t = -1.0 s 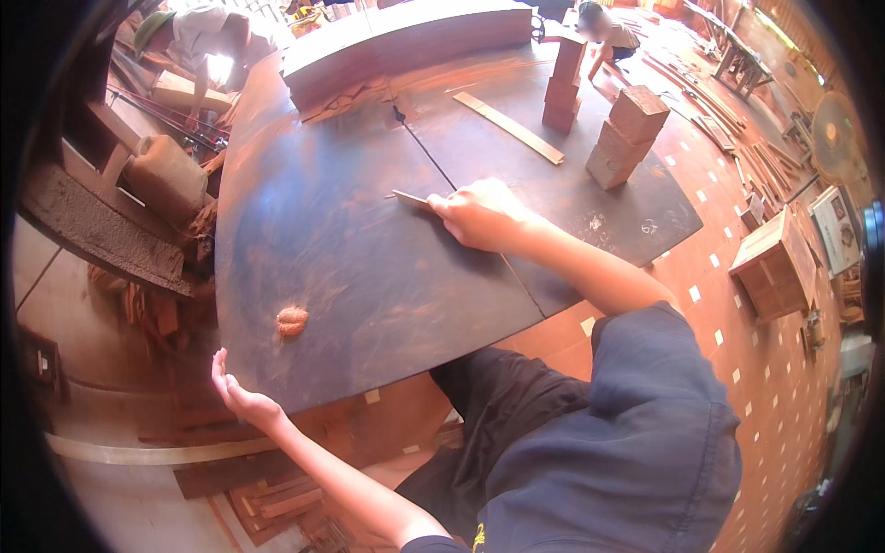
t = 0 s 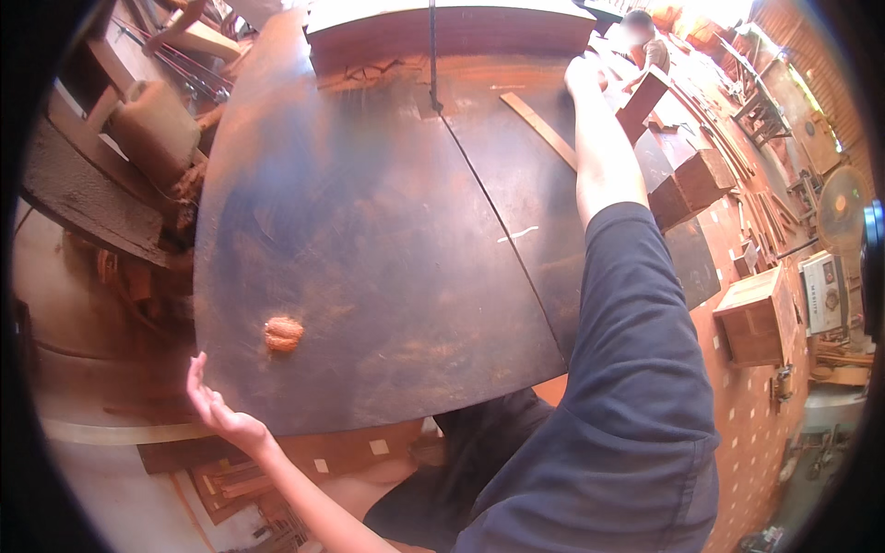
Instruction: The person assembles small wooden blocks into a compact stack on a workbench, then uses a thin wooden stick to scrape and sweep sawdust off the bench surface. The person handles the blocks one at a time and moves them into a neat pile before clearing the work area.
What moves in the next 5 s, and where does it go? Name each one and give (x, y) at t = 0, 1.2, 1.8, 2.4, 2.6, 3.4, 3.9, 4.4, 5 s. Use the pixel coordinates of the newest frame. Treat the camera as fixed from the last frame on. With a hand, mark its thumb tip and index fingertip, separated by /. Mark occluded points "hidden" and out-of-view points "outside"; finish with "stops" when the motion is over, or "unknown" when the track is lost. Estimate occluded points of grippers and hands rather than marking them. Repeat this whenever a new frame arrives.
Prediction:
short thin wooden stick: hidden (466, 50) (452, 63) (503, 41) (499, 92) (500, 63) (500, 46) (459, 55) (457, 70)
long flat pale wooden strip: (542, 130) (542, 130) (542, 130) (542, 130) (551, 144) (588, 206) stops
left hand: (214, 395)/(196, 358) (221, 376)/(206, 343) (218, 380)/(203, 346) (218, 374)/(203, 341) (216, 371)/(203, 338) (219, 373)/(204, 339) (215, 375)/(204, 343) stops
right hand: (574, 69)/(575, 69) (485, 62)/(481, 60) (483, 72)/(468, 68) (516, 59)/(514, 55) (514, 112)/(514, 107) (562, 140)/(565, 134) (521, 63)/(522, 63) (480, 58)/(480, 59) (488, 73)/(482, 70)

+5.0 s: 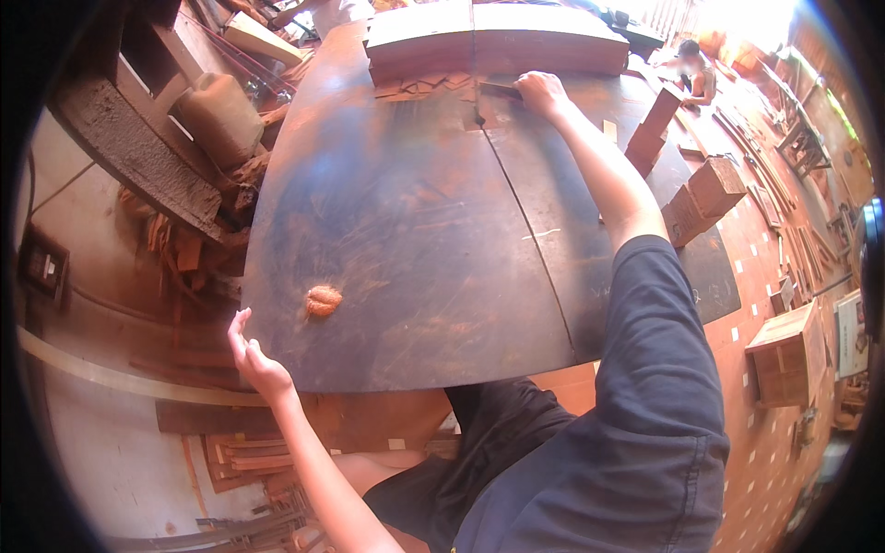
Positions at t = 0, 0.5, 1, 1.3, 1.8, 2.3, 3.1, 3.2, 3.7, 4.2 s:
short thin wooden stick: (501, 91) (506, 97) (522, 102) (514, 82) (507, 94) (498, 78) (511, 73) (519, 76) (514, 91) (506, 106)
right hand: (529, 95)/(523, 92) (538, 101)/(528, 98) (551, 106)/(541, 101) (544, 92)/(533, 85) (537, 89)/(530, 87) (524, 86)/(515, 80) (537, 85)/(531, 80) (547, 83)/(539, 79) (540, 96)/(530, 92) (535, 108)/(522, 104)

